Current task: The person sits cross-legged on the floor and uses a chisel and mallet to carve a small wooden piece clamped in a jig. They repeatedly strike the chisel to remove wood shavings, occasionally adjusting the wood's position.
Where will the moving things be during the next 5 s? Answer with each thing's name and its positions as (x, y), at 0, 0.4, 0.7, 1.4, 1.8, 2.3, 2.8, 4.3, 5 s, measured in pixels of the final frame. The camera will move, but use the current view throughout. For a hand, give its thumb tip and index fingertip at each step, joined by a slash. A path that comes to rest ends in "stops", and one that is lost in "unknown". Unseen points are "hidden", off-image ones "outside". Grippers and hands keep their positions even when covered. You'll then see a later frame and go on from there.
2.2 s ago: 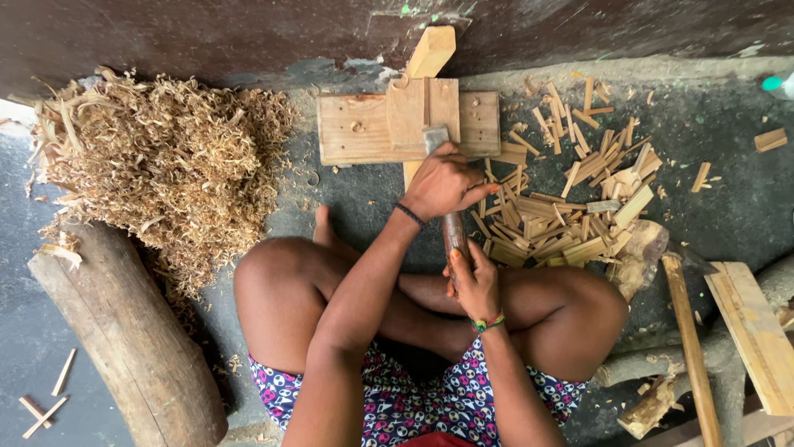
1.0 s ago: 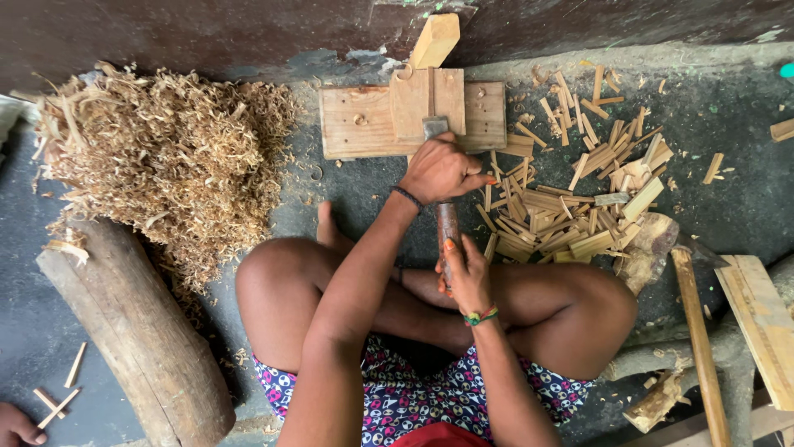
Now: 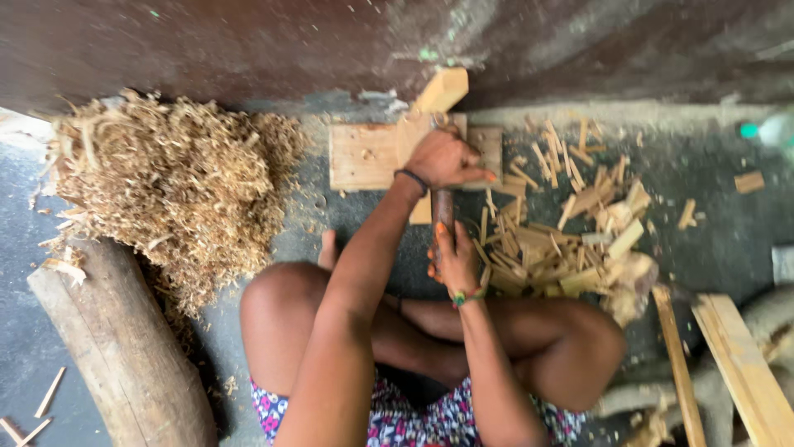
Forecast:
wide chisel with wooden handle: (442, 186) (436, 195) (488, 200) (495, 217) (483, 230) (461, 232) (450, 232) (435, 196) (439, 197)
left hand: (489, 178)/(458, 172) (477, 177)/(456, 174) (441, 187)/(422, 181) (428, 167)/(420, 146) (422, 162)/(407, 142) (486, 207)/(476, 164) (493, 221)/(472, 215) (481, 186)/(455, 182) (472, 176)/(455, 172)
right hand: (439, 227)/(434, 232) (442, 225)/(433, 232) (499, 234)/(474, 233) (499, 257)/(484, 258) (487, 270)/(475, 277) (469, 272)/(463, 276) (462, 272)/(454, 279) (436, 233)/(431, 242) (442, 228)/(432, 237)

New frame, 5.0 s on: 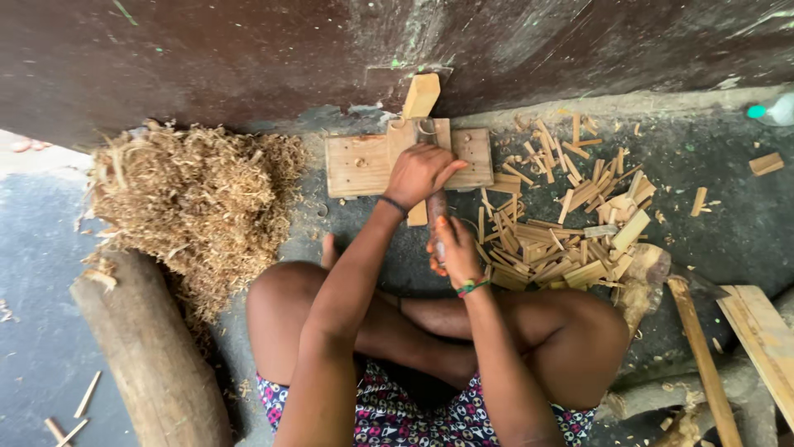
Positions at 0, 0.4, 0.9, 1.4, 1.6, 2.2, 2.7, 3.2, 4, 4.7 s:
wide chisel with wooden handle: (434, 190) (494, 190) (481, 208) (466, 214) (454, 217) (448, 221) (447, 219) (447, 217) (436, 201) (435, 185)
left hand: (461, 166)/(446, 165) (408, 163)/(394, 139) (413, 162)/(392, 129) (424, 150)/(389, 112) (468, 182)/(456, 149) (487, 205)/(474, 202) (487, 200)/(466, 203) (485, 197)/(460, 201) (481, 190)/(446, 188) (481, 168)/(451, 167)
right hand: (440, 220)/(434, 231) (501, 226)/(488, 238) (486, 246)/(478, 255) (475, 250)/(470, 258) (465, 253)/(461, 261) (463, 254)/(458, 266) (463, 252)/(457, 265) (457, 253)/(454, 265) (443, 236)/(442, 248) (437, 217)/(436, 228)

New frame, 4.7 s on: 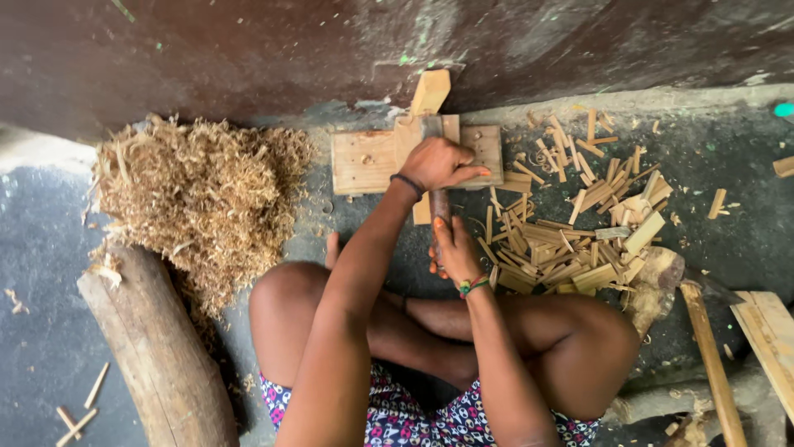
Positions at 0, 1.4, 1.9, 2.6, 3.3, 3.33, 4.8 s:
wide chisel with wooden handle: (438, 189) (472, 219) (471, 224) (489, 237) (451, 239) (450, 239) (438, 201)
left hand: (485, 172)/(455, 170) (421, 176)/(416, 149) (421, 175)/(410, 154) (426, 173)/(401, 130) (490, 224)/(479, 211) (489, 224)/(478, 212) (483, 182)/(454, 181)
right hand: (439, 221)/(438, 232) (467, 262)/(472, 257) (472, 269)/(474, 269) (481, 289)/(506, 259) (465, 284)/(471, 257) (464, 283)/(470, 257) (445, 244)/(456, 220)

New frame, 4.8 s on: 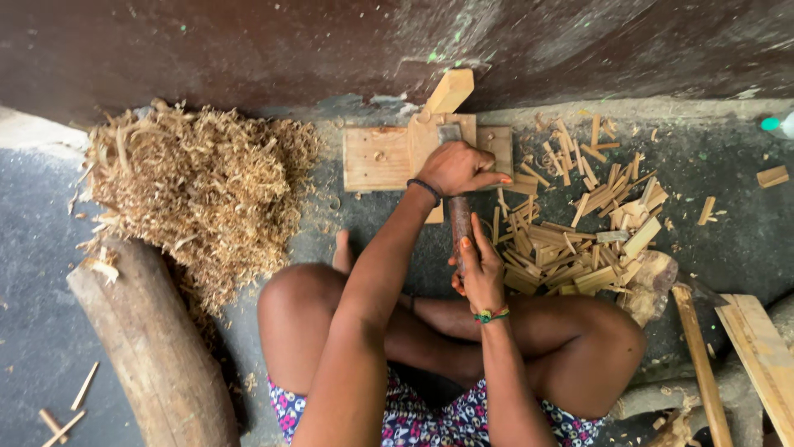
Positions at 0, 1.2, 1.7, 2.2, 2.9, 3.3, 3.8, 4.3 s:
wide chisel with wooden handle: (458, 196) (524, 196) (495, 225) (508, 225) (485, 231) (480, 229) (469, 224) (469, 219)
left hand: (505, 180)/(474, 177) (441, 166)/(431, 144) (446, 171)/(440, 150) (442, 162)/(429, 142) (522, 225)/(505, 216) (516, 218)/(495, 215) (514, 203)/(488, 208) (508, 200)/(482, 203)
right hand: (465, 240)/(474, 216) (530, 242)/(534, 219) (498, 270)/(510, 245) (513, 274)/(524, 248) (506, 270)/(501, 246) (504, 266)/(496, 244) (494, 264)/(488, 240) (489, 257)/(483, 235)

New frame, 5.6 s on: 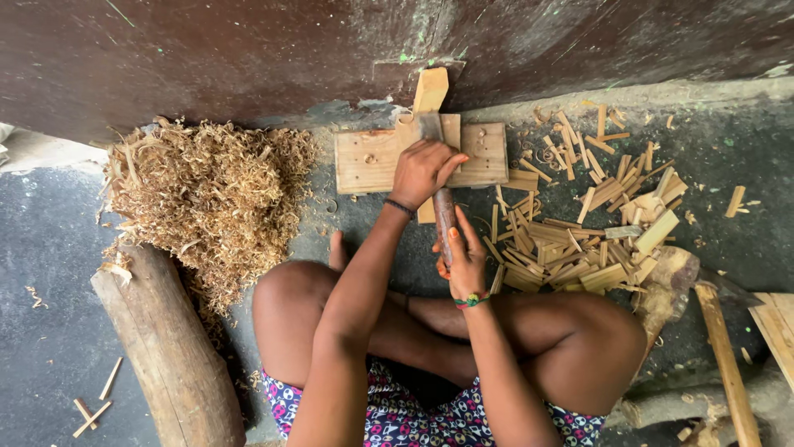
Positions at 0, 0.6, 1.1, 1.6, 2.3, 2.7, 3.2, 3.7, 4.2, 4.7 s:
wide chisel with wooden handle: (440, 187) (460, 224) (452, 221) (448, 216) (445, 202) (446, 191) (496, 195) (568, 266) (593, 291) (580, 287)
thin wooden strip: (425, 131) (425, 131) (425, 131) (425, 131) (425, 131) (425, 131) (425, 131) (452, 151) (392, 187) hidden
left hand: (465, 157)/(447, 160) (504, 206)/(484, 206) (495, 200)/(475, 205) (492, 193)/(457, 197) (493, 182)/(454, 184) (495, 169)/(466, 171) (446, 154)/(414, 139) (433, 161)/(426, 153) (379, 198)/(394, 191) (305, 240)/(306, 225)
right hand: (451, 229)/(455, 208) (473, 266)/(478, 242) (467, 265)/(472, 240) (458, 262)/(466, 237) (452, 247)/(461, 223) (450, 231)/(459, 212) (503, 243)/(507, 221) (571, 317)/(579, 292) (594, 347)/(599, 317) (573, 343)/(581, 318)

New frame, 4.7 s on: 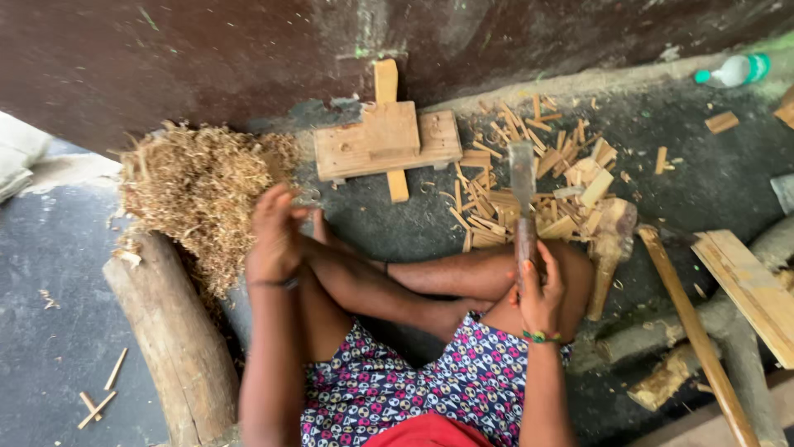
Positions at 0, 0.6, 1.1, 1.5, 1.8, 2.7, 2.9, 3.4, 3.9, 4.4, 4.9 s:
wide chisel with wooden handle: (525, 216) (523, 209) (558, 218) (575, 214) (565, 210) (552, 212) (552, 214) (553, 211) (550, 211) (540, 214) (540, 211)
thin wooden strip: (458, 195) (458, 195) (458, 195) (458, 195) (458, 195) (411, 165) (396, 146) (401, 120) (394, 116) (388, 121) (388, 121)
left hand: (284, 201)/(285, 190) (139, 359)/(98, 375) (198, 274)/(185, 271) (402, 192)/(402, 186) (464, 177)/(455, 177) (422, 170)/(414, 161) (398, 156)/(396, 146) (392, 121)/(400, 118) (378, 123)/(381, 102) (397, 144)/(388, 118) (394, 144)/(392, 119)
right hand: (526, 264)/(532, 245) (525, 258)/(534, 239) (562, 268)/(569, 246) (573, 260)/(578, 242) (566, 257)/(574, 238) (550, 260)/(563, 242) (548, 262)/(563, 245) (549, 257)/(564, 242) (548, 258)/(561, 243) (539, 259)/(554, 246) (539, 257)/(553, 244)

